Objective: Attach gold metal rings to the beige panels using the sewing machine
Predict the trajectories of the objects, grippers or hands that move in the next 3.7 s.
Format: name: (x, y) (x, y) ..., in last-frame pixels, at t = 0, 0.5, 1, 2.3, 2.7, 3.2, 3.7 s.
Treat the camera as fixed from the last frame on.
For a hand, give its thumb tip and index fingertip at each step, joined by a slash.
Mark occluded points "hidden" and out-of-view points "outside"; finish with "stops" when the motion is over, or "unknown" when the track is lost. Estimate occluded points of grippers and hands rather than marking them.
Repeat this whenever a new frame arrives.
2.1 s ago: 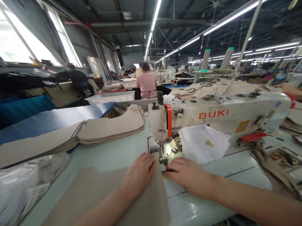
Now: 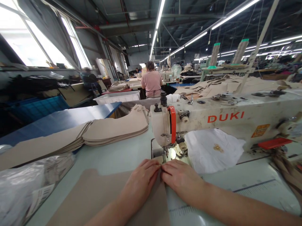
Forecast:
beige fabric panel: (112, 202) (124, 189) (127, 184) (124, 188) (125, 181) (127, 177) (127, 178)
left hand: (158, 171)/(164, 170) (167, 162)/(171, 162) (166, 156)/(169, 157) (164, 164)/(168, 158) (164, 164)/(168, 157) (163, 163)/(167, 157) (165, 161)/(167, 154)
right hand: (164, 182)/(163, 179) (172, 173)/(171, 170) (172, 167)/(169, 166) (171, 176)/(171, 174) (171, 174)/(172, 173) (170, 171)/(172, 171) (171, 171)/(172, 170)

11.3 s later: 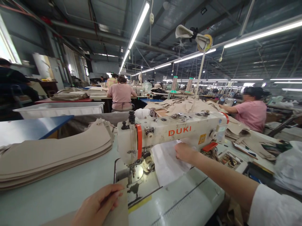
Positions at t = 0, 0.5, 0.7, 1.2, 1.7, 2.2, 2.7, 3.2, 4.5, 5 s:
beige fabric panel: (99, 218) outside stops
gold metal ring: hidden (167, 173) (144, 192) (132, 192) (127, 194) (127, 198) (124, 201) (120, 197) (120, 200) (118, 200)
small beige fabric tab: hidden hidden (124, 197) (125, 194) (123, 197) (123, 201) (122, 202) (115, 200) (121, 201) (122, 199)
left hand: (118, 193)/(122, 193) (120, 197)/(124, 198) (119, 201)/(124, 203) (116, 201)/(125, 200) (118, 202)/(124, 202) (123, 203)/(122, 202) (125, 203)/(120, 202) (122, 197)/(120, 198) (121, 202)/(115, 204) (116, 205)/(114, 205)
right hand: (174, 154)/(177, 153) (166, 172)/(166, 173) (145, 194)/(145, 188) (132, 195)/(132, 192) (128, 197)/(130, 190) (127, 195)/(132, 196) (123, 203)/(128, 199) (119, 197)/(124, 196) (123, 202)/(125, 204) (127, 201)/(124, 206)

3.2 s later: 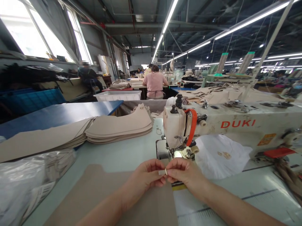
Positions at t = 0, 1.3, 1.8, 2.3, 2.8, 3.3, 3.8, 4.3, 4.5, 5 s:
beige fabric panel: (116, 200) (116, 200) (116, 200) (116, 200) (116, 202) (114, 209) (120, 204) (119, 201) stops
gold metal ring: (166, 171) (165, 173) (164, 173) (165, 176) (160, 169) hidden hidden hidden hidden hidden
small beige fabric tab: (162, 172) (166, 174) (167, 173) (168, 177) (164, 169) (167, 166) hidden hidden hidden hidden
left hand: (168, 172)/(165, 171) (166, 175)/(160, 174) (162, 176)/(161, 176) (164, 179)/(163, 177) (158, 173)/(163, 172) (164, 169)/(166, 177) (164, 169)/(166, 175) (165, 169)/(167, 175) stops
right hand: (166, 171)/(168, 171) (168, 176)/(170, 178) (171, 176)/(169, 179) (175, 180)/(173, 182) (169, 171)/(168, 173) (168, 169)/(169, 172) (183, 196)/(178, 192) (170, 191)/(170, 190) stops

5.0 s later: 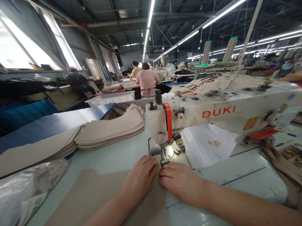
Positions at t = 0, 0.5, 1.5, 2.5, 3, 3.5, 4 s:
beige fabric panel: (109, 202) (110, 201) (112, 202) (126, 179) (125, 182) (123, 182) (129, 168)
left hand: (157, 165)/(159, 170) (158, 164)/(160, 169) (159, 165)/(163, 167) (162, 152)/(166, 153) (163, 154)/(167, 154) (162, 163)/(166, 155) (159, 162)/(165, 156)
right hand: (162, 186)/(163, 185) (162, 188)/(163, 185) (164, 179)/(163, 176) (170, 164)/(167, 163) (168, 167)/(167, 165) (168, 171)/(169, 170) (166, 168)/(168, 167)

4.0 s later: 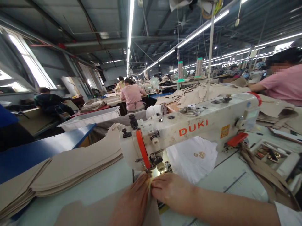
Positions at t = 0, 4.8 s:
right hand: (154, 199)/(157, 197) outside

